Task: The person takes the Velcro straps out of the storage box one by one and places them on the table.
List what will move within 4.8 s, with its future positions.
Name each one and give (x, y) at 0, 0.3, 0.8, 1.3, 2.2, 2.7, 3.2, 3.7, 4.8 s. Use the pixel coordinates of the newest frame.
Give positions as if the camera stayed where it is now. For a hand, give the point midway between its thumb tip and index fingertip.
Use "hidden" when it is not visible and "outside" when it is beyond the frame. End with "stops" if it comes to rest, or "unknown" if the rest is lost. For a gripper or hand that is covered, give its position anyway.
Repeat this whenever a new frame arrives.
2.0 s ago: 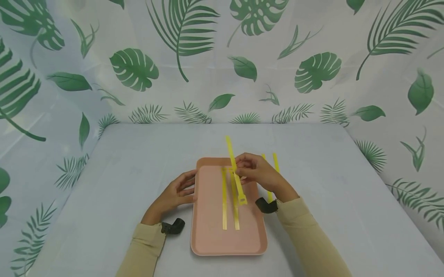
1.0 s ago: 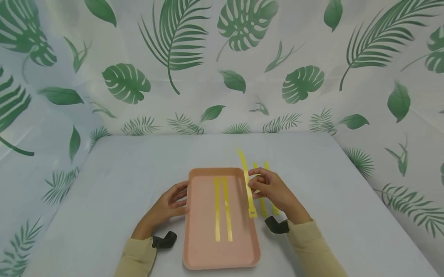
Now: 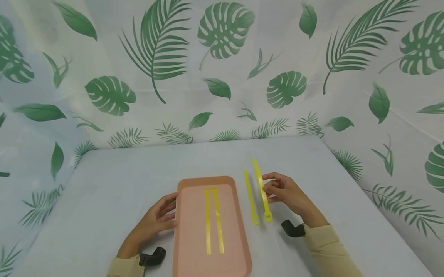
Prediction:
yellow Velcro strap: (262, 191) (267, 193) (276, 199) (279, 197) (240, 180) stops
right hand: (269, 184) (274, 186) (279, 187) (278, 188) (279, 185) (260, 184) (242, 185) (224, 192) (211, 203)

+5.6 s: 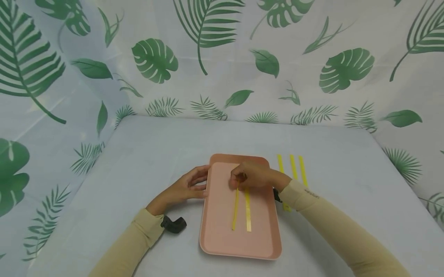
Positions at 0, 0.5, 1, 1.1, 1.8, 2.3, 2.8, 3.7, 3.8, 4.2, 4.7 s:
yellow Velcro strap: (237, 198) (235, 193) (241, 178) (245, 173) (260, 164) (275, 165) (288, 173) (311, 178) (312, 179) (317, 182) (317, 185)
right hand: (245, 187) (246, 181) (251, 174) (252, 173) (268, 170) (282, 167) (295, 169) (316, 175) (318, 176) (323, 179) (322, 181)

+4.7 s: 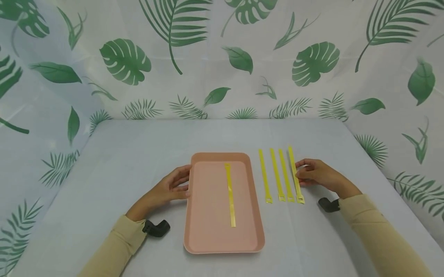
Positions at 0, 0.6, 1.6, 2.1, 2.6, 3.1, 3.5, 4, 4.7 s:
yellow Velcro strap: (296, 175) (294, 176) (278, 162) stops
right hand: (300, 171) (302, 173) (288, 162) (277, 164) (265, 167) (253, 171) (244, 175) (235, 180) (236, 182)

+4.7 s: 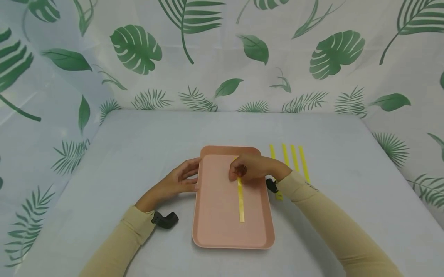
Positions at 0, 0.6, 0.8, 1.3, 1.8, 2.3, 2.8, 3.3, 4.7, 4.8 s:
yellow Velcro strap: (241, 191) (235, 189) (233, 187) (233, 174) (236, 166) (241, 162) (253, 160) (268, 161) (301, 166) (304, 167)
right hand: (247, 179) (248, 180) (247, 179) (245, 172) (246, 169) (250, 167) (261, 161) (276, 159) (308, 162) (310, 162)

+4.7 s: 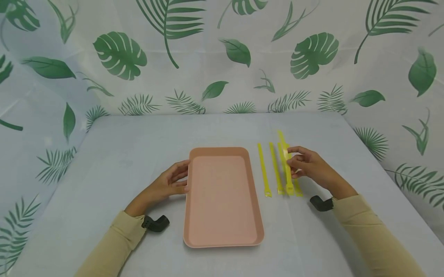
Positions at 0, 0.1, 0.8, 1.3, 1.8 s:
yellow Velcro strap: (287, 162) (289, 163) (301, 169) stops
right hand: (293, 158) (295, 158) (306, 163) (307, 166) (307, 167)

